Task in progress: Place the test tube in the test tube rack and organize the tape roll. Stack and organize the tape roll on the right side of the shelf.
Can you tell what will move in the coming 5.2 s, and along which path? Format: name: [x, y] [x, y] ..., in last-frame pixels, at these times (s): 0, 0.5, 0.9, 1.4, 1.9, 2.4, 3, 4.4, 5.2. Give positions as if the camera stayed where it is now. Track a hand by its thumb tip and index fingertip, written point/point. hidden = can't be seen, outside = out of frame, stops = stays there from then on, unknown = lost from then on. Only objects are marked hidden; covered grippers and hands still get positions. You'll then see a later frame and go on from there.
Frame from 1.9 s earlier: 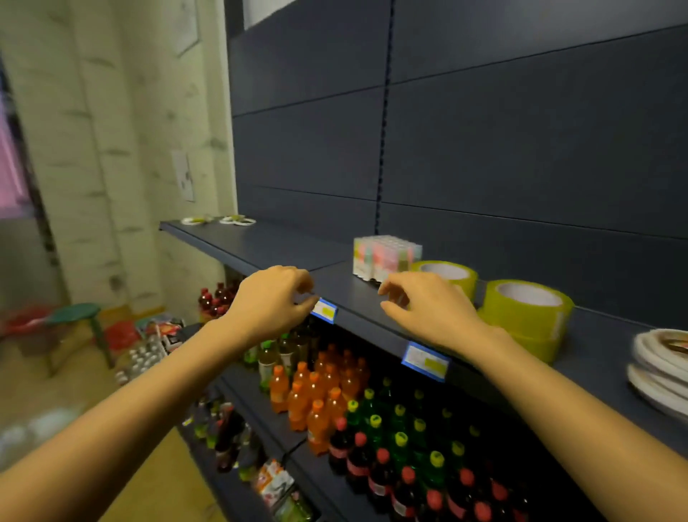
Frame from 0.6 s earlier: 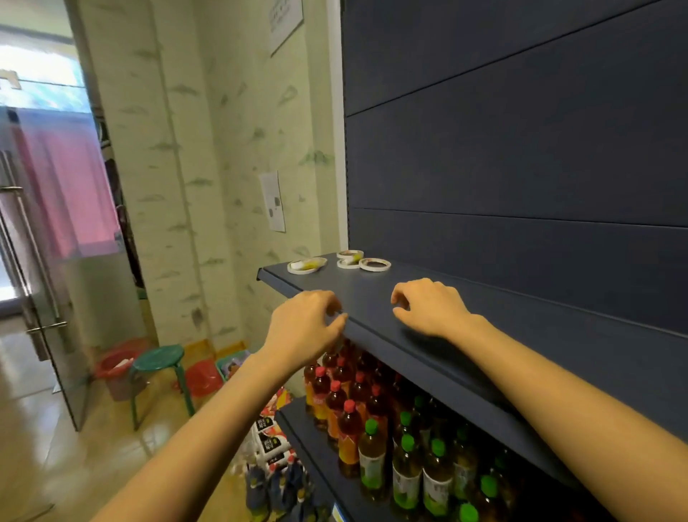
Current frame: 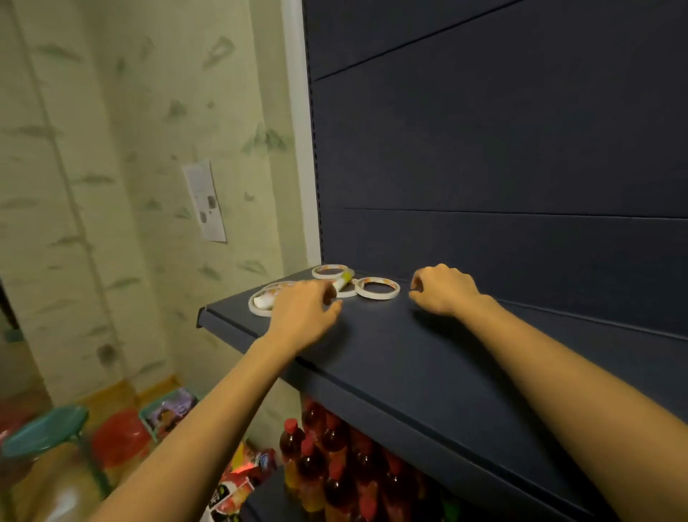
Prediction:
yellow and white tube: [343, 281] [343, 281] [338, 282] [453, 260] outside hidden hidden hidden hidden
thin white tape roll: [377, 288] [384, 288] [422, 294] [574, 325] hidden hidden hidden hidden hidden
left hand: [342, 295]/[334, 294] [331, 264]/[325, 263] [356, 274]/[345, 270] [474, 248]/[455, 248] outside unknown
right hand: [411, 291]/[415, 289] [397, 280]/[403, 286] [437, 279]/[445, 282] [617, 317]/[622, 320] unknown

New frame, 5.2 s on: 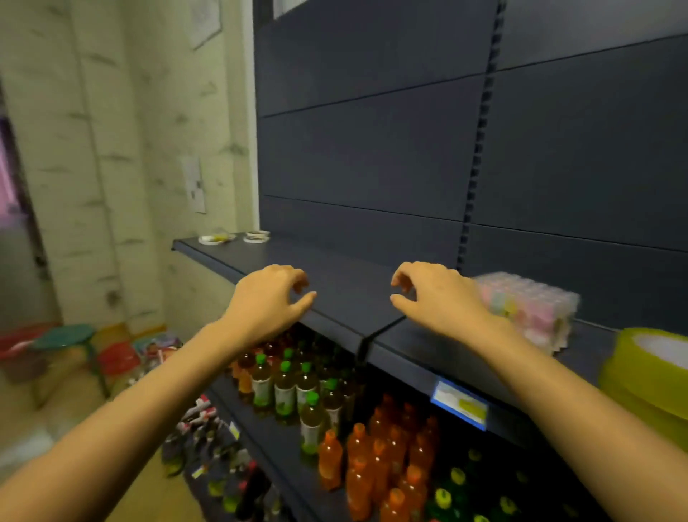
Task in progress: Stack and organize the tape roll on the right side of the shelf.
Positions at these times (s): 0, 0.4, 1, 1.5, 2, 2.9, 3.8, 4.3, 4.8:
yellow and white tube: [216, 238] [216, 238] [216, 238] [216, 238] [224, 231] [268, 240] [382, 318] [500, 323] [514, 323]
pink and white tube: hidden hidden hidden hidden [209, 232] [242, 224] [362, 283] [475, 309] [501, 317]
left hand: [319, 285]/[310, 277] [217, 266]/[214, 264] [186, 239]/[185, 240] [197, 229]/[198, 229] [213, 227]/[218, 227] [253, 223]/[252, 219] [375, 280]/[380, 272] [490, 308]/[498, 297] [517, 299]/[526, 298]
right hand: [388, 285]/[389, 276] [264, 267]/[266, 263] [233, 239]/[236, 239] [220, 233]/[227, 231] [229, 222]/[230, 223] [276, 229]/[279, 229] [403, 302]/[410, 302] [526, 311]/[532, 306] [526, 308]/[540, 301]

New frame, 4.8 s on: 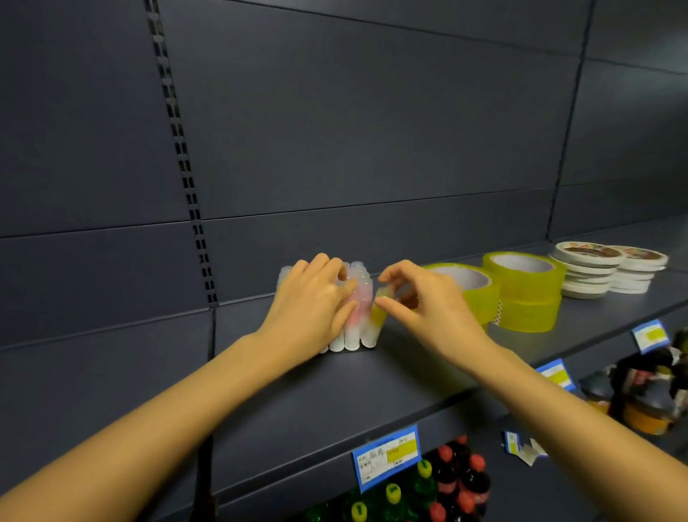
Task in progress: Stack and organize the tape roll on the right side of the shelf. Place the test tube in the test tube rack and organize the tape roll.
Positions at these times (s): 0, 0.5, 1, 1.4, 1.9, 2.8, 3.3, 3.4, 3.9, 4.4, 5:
left hand: [360, 291]/[350, 284] [287, 294]/[284, 275] [28, 481]/[6, 452] unknown
right hand: [373, 296]/[379, 282] [353, 280]/[360, 283] [126, 432]/[91, 390] outside unknown

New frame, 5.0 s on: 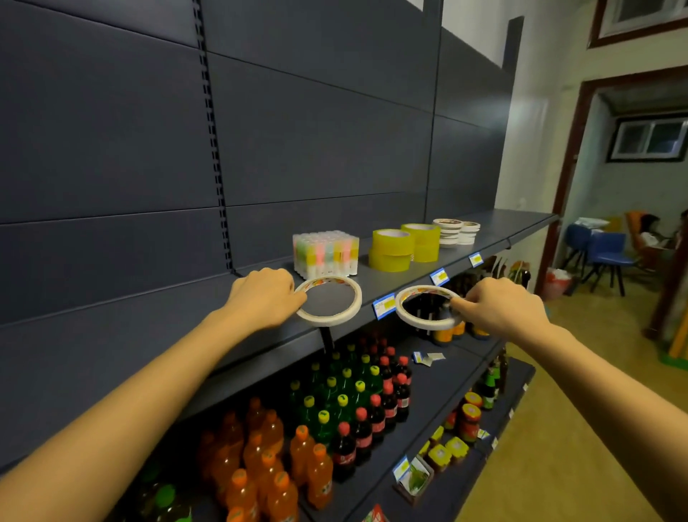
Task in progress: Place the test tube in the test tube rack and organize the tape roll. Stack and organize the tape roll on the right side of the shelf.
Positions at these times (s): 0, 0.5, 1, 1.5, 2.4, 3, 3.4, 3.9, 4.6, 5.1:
thin white tape roll: [327, 300] [406, 244] [445, 224] stops
thin white tape roll: [428, 308] [472, 252] [495, 228] [481, 217] hidden hidden hidden hidden hidden hidden
left hand: [299, 284]/[280, 303] [391, 234]/[380, 245] [436, 217]/[427, 226] [436, 214]/[433, 220] [401, 214]/[393, 221] [316, 358]/[300, 393] outside unknown
right hand: [447, 292]/[475, 320] [483, 241]/[504, 258] [499, 220]/[512, 233] [484, 210]/[491, 220] [425, 213]/[415, 204] [331, 307]/[307, 299] [115, 429]/[75, 424] outside outside outside

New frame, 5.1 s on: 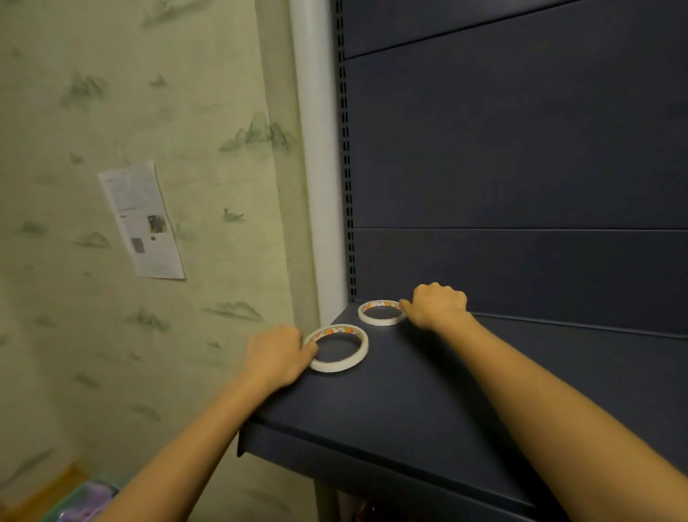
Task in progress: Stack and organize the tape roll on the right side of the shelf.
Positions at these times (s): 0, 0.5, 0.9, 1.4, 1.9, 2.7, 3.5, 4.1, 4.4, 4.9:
thin white tape roll: [335, 349] [334, 330] [485, 327] outside hidden hidden hidden hidden hidden hidden
thin white tape roll: [382, 312] [407, 324] [578, 360] hidden hidden hidden hidden hidden hidden hidden
left hand: [314, 335]/[293, 348] [312, 316]/[291, 336] [456, 305]/[439, 321] outside unknown
right hand: [401, 296]/[420, 305] [418, 317]/[438, 322] [597, 350]/[650, 367] unknown

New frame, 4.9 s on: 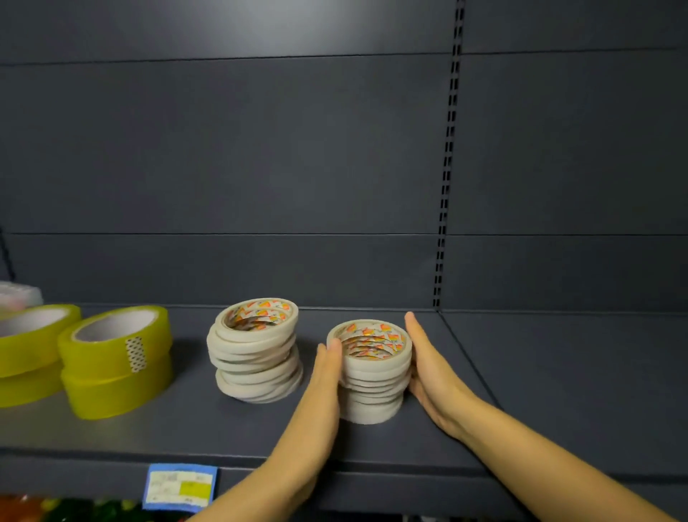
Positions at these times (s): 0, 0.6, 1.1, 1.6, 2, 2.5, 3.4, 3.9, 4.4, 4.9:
thin white tape roll: [257, 320] [257, 320] [257, 320] [257, 320] [257, 320] [257, 320] [257, 320] [275, 314] [284, 316] [282, 314]
thin white tape roll: [370, 344] [390, 326] [386, 325] [388, 327] [388, 327] [398, 328] [404, 328] stops
stack of white tape rolls: [371, 378] [390, 359] [386, 362] [389, 362] [389, 363] [398, 365] [409, 360] stops
stack of white tape rolls: [256, 355] [256, 355] [256, 355] [256, 355] [256, 355] [256, 355] [256, 355] [273, 348] stops
left hand: [338, 334]/[358, 329] [345, 291]/[377, 316] [350, 299]/[382, 315] [349, 303]/[382, 316] [355, 305]/[386, 319] [365, 317]/[399, 324] [225, 295]/[221, 276] [236, 292]/[278, 309] [239, 290]/[284, 305] [237, 291]/[283, 304]
right hand: [401, 315]/[359, 345] [426, 299]/[381, 323] [419, 299]/[382, 321] [424, 298]/[377, 321] [427, 294]/[376, 320] [434, 302]/[390, 323] [320, 284]/[298, 281] [321, 296]/[295, 304] [324, 301]/[285, 314] [324, 296]/[283, 309]

